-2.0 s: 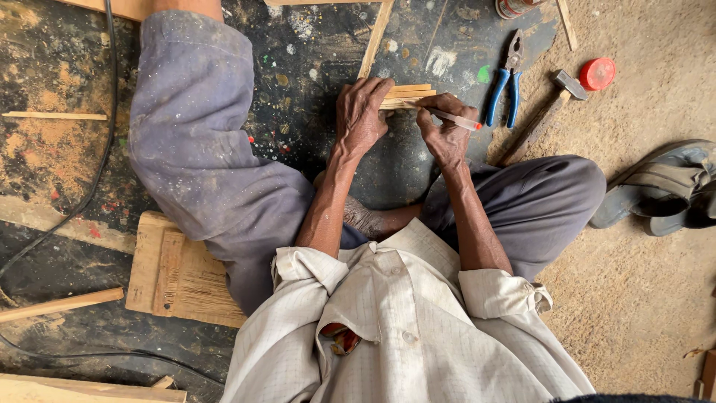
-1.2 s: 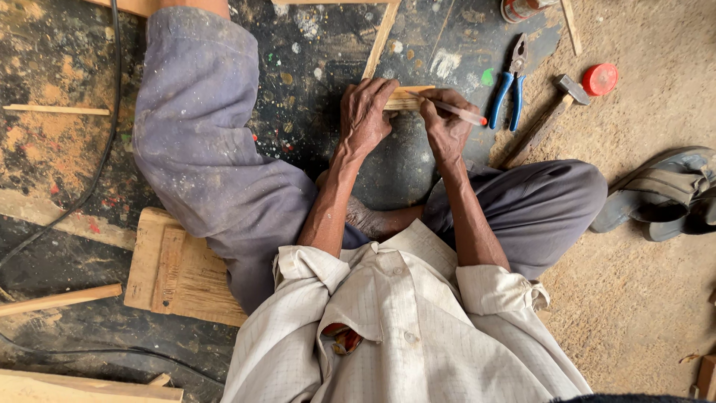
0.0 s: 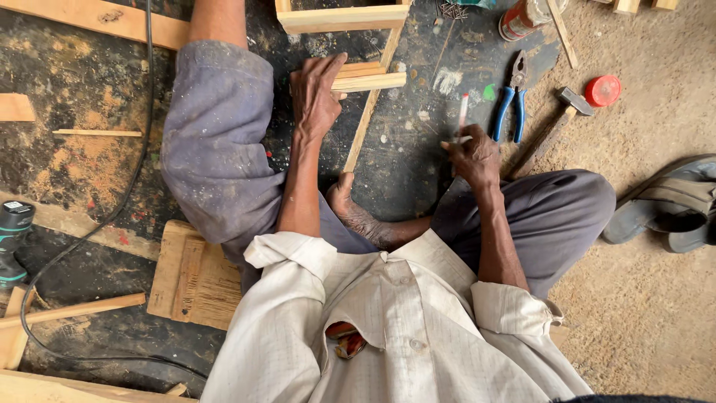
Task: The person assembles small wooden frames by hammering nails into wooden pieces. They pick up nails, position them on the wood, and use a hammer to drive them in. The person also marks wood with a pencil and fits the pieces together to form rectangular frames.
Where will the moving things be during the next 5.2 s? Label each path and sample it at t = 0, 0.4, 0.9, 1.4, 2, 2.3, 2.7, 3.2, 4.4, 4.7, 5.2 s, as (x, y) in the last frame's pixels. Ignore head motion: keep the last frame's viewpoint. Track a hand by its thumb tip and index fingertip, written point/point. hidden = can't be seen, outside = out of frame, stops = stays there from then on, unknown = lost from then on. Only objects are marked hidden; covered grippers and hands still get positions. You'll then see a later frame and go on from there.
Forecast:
clear pen with red cap: (462, 121) (477, 120) (482, 119) (489, 127) stops
hammer with wooden handle: (556, 127) (556, 127) (556, 127) (556, 127) (562, 121) (562, 119) (564, 118) (560, 120) (508, 153) (468, 147) (462, 145)
flat pale wooden strip: (352, 84) (351, 91) (359, 91) (382, 114) (423, 107) (423, 107) (423, 107) (423, 107) (375, 116) stops
small metal nail: hidden hidden hidden hidden hidden hidden hidden (422, 52) (417, 118) stops
left hand: (340, 91)/(347, 55) (348, 97)/(362, 80) (341, 94)/(351, 81) (370, 118)/(378, 112) (426, 27)/(444, 1) (440, 21)/(453, 15) (430, 24)/outside (424, 56)/(428, 45) (413, 118)/(419, 110) (414, 120)/(419, 113) (409, 123)/(418, 115)
right hand: (449, 145)/(461, 138) (472, 144)/(482, 134) (464, 145)/(482, 133) (484, 143)/(494, 130) (524, 136)/(524, 128) (504, 136)/(518, 129) (498, 135)/(517, 127) (506, 132)/(522, 123) (478, 170)/(492, 153) (450, 171)/(472, 149) (443, 167)/(473, 135)

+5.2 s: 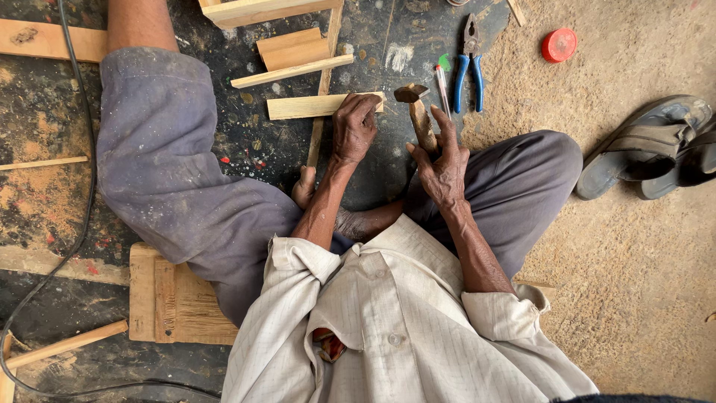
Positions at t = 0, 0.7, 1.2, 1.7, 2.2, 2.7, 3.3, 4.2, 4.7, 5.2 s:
hammer with wooden handle: (421, 122) (404, 122) (400, 119) (413, 121) (404, 120) (400, 118) (439, 111) (414, 121) (411, 103) (411, 94)
flat pale wooden strip: (324, 105) (324, 104) (323, 105) (324, 106) (325, 104) (326, 102) (351, 101) (382, 85) stops
left hand: (371, 105)/(378, 96) (377, 103)/(374, 78) (377, 101)/(373, 79) (379, 101)/(375, 80) (379, 97)/(375, 81) (375, 99)/(374, 81) (400, 85)/(403, 72) outside outside (370, 21)/(375, 18)
right hand: (410, 146)/(436, 109) (398, 148)/(410, 117) (407, 146)/(410, 114) (411, 148)/(419, 116) (402, 148)/(410, 114) (400, 148)/(409, 113) (428, 140)/(448, 110) (407, 144)/(421, 115) (405, 126)/(420, 96) (405, 117)/(419, 86)

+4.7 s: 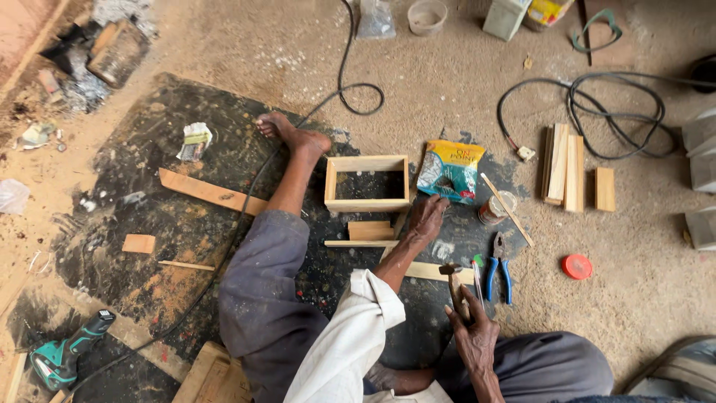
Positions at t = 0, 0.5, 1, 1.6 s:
hammer with wooden handle: (455, 291) (457, 284) (436, 305) (425, 310)
small metal nail: hidden (430, 237) (391, 260) (388, 261)
left hand: (443, 207)/(453, 194) (428, 229)/(432, 228) (396, 257)/(395, 251) (386, 254)/(387, 254)
right hand: (449, 310)/(464, 288) (450, 302)/(464, 279) (432, 322)/(438, 298) (423, 328)/(428, 302)

